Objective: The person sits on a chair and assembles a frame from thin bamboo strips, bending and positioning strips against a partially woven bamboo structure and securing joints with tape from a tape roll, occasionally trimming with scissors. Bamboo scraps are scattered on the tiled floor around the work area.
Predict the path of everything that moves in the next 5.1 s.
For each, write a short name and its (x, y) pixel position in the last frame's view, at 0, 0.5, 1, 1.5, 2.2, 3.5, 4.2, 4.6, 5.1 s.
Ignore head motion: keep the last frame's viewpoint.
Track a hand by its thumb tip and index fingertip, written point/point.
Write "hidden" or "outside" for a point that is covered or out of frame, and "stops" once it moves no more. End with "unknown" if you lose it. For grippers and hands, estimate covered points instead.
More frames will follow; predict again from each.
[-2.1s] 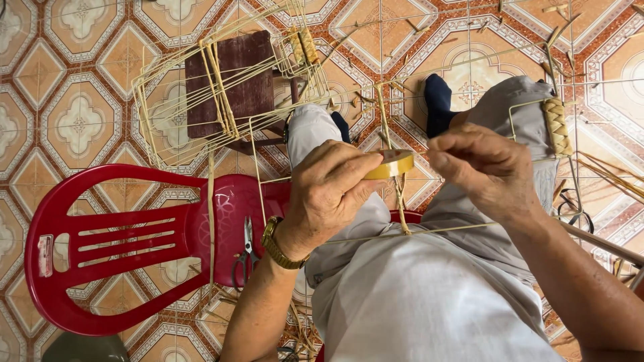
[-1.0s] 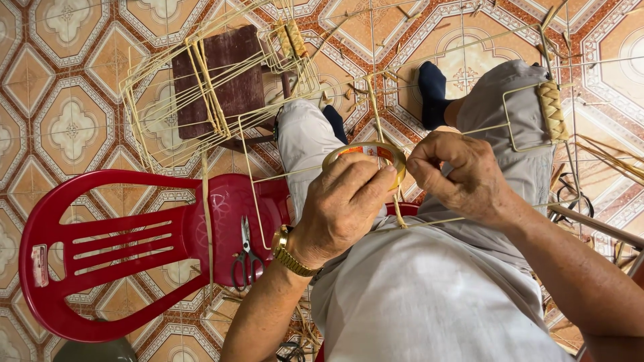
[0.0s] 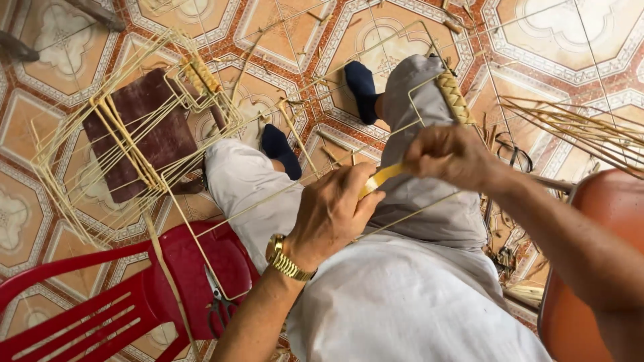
yellow tape roll: (360, 188) (397, 130) (404, 132) (417, 144) (396, 139) (192, 202) (194, 201) stops
rectangular frame with woven handle: (322, 171) (322, 171) (330, 151) (342, 145) (339, 143) hidden (344, 142) (339, 145) (340, 146)
left hand: (379, 194)/(371, 169) (401, 136)/(396, 138) (415, 142)/(410, 134) (417, 149)/(415, 137) (419, 141)/(408, 130) (208, 195)/(202, 195) (206, 197)/(203, 194) (210, 200)/(208, 196) (210, 202)/(208, 196)
right hand: (410, 168)/(412, 166) (445, 109)/(447, 111) (453, 114)/(458, 118) (474, 120)/(477, 115) (461, 123)/(462, 136) unknown

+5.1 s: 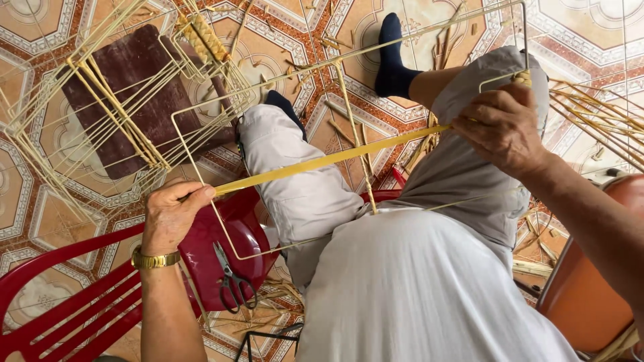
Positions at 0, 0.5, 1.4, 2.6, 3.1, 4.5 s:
yellow tape roll: (197, 194) (195, 199) (174, 215) (192, 197) (208, 196) (257, 94)
rectangular frame with woven handle: (356, 136) (354, 134) (350, 127) (352, 149) (362, 151) (293, 114)
left hand: (212, 192)/(209, 185) (211, 196)/(208, 190) (193, 206)/(188, 203) (199, 206)/(202, 186) (204, 192)/(209, 178) (252, 96)/(255, 90)
right hand: (455, 128)/(451, 121) (380, 150)/(367, 139) (338, 156)/(329, 154) (218, 204)/(215, 192) (209, 189)/(216, 183) (282, 89)/(275, 83)

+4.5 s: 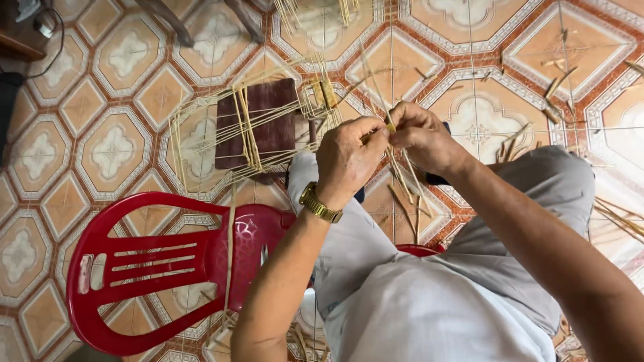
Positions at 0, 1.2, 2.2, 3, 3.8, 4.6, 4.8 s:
yellow tape roll: (387, 131) (407, 165) (383, 171) (396, 176) (398, 187) (431, 220) (443, 228)
rectangular frame with woven handle: (397, 156) (423, 143) (387, 142) (416, 143) stops
black-handled scissors: (265, 257) (265, 257) (265, 257) (270, 242) (365, 163) (253, 265) (266, 265)
left hand: (385, 130)/(385, 128) (400, 144)/(401, 141) (245, 281)/(243, 278) (284, 261)/(273, 239) (349, 183)/(358, 162) (263, 282)/(254, 272) (301, 200)/(299, 193)
right hand: (396, 136)/(394, 129) (420, 176)/(423, 164) (391, 156)/(397, 154) (405, 153)/(404, 151) (406, 154)/(404, 156) (436, 197)/(436, 200) (449, 205)/(449, 207)

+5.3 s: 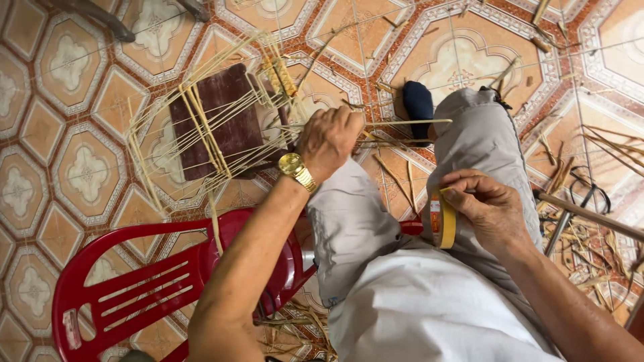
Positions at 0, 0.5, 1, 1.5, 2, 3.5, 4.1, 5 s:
yellow tape roll: (443, 218) (502, 193) (580, 153) (450, 163) (405, 190) (363, 163) (366, 162) (351, 116)
rectangular frame with woven handle: (377, 129) (370, 126) (389, 118) (414, 143) (410, 157) (395, 158) (397, 157) (398, 152)
left hand: (350, 125)/(349, 127) (222, 122)/(226, 118) (195, 153)/(201, 155) (371, 188)/(375, 181) (407, 185)/(401, 183) (365, 168)/(361, 156) (369, 168)/(362, 157) (347, 116)/(318, 105)
right hand: (452, 193)/(451, 194) (528, 162)/(526, 163) (610, 111)/(610, 112) (435, 125)/(434, 129) (398, 155)/(399, 158) (367, 146)/(367, 148) (370, 143)/(370, 144) (368, 148)/(367, 141)

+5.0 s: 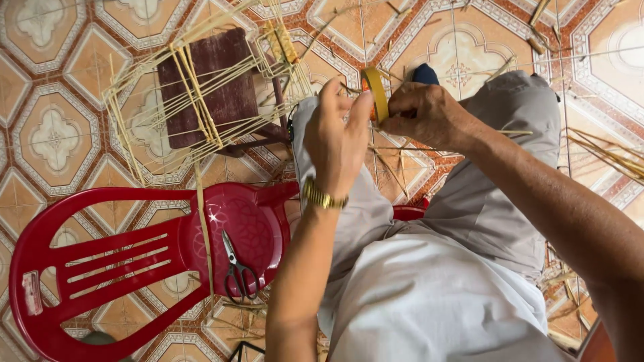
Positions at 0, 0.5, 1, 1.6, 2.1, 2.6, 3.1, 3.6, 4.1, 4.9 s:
yellow tape roll: (374, 96) (375, 125) (383, 156) (401, 98) (383, 144) (324, 145) (323, 130) (323, 128) (325, 132) hidden
left hand: (370, 96)/(341, 81) (366, 155)/(371, 147) (371, 178)/(377, 168) (411, 97)/(413, 83) (370, 144)/(361, 160) (351, 152)/(327, 151) (331, 129)/(330, 127) (334, 132)/(329, 128) (333, 136)/(328, 133) (331, 129)/(336, 138)
right hand: (387, 132)/(386, 124) (397, 136)/(398, 124) (390, 149)/(387, 128) (386, 140)/(416, 130) (395, 142)/(402, 121) (388, 135)/(391, 127) (386, 136)/(392, 128) (388, 138)/(393, 130) (390, 137)/(396, 130) (353, 146)/(349, 135)

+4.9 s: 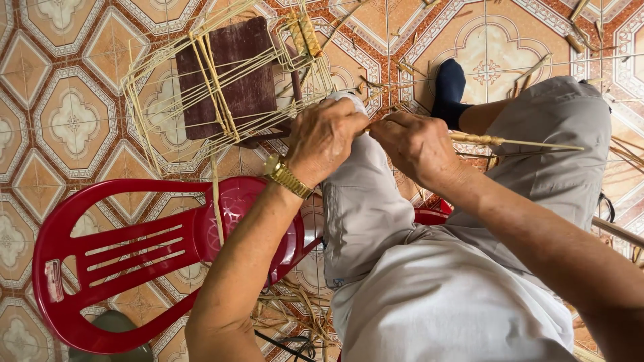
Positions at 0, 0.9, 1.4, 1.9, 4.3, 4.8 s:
yellow tape roll: hidden (511, 67) hidden hidden (247, 161) (251, 166)
rectangular frame with woven handle: (458, 139) (544, 103) (537, 118) (533, 128) hidden hidden
left hand: (356, 120)/(360, 129) (506, 66)/(490, 59) outside outside (257, 146)/(258, 145) (261, 148)/(261, 147)
right hand: (377, 139)/(373, 127) (564, 33)/(580, 52) unknown

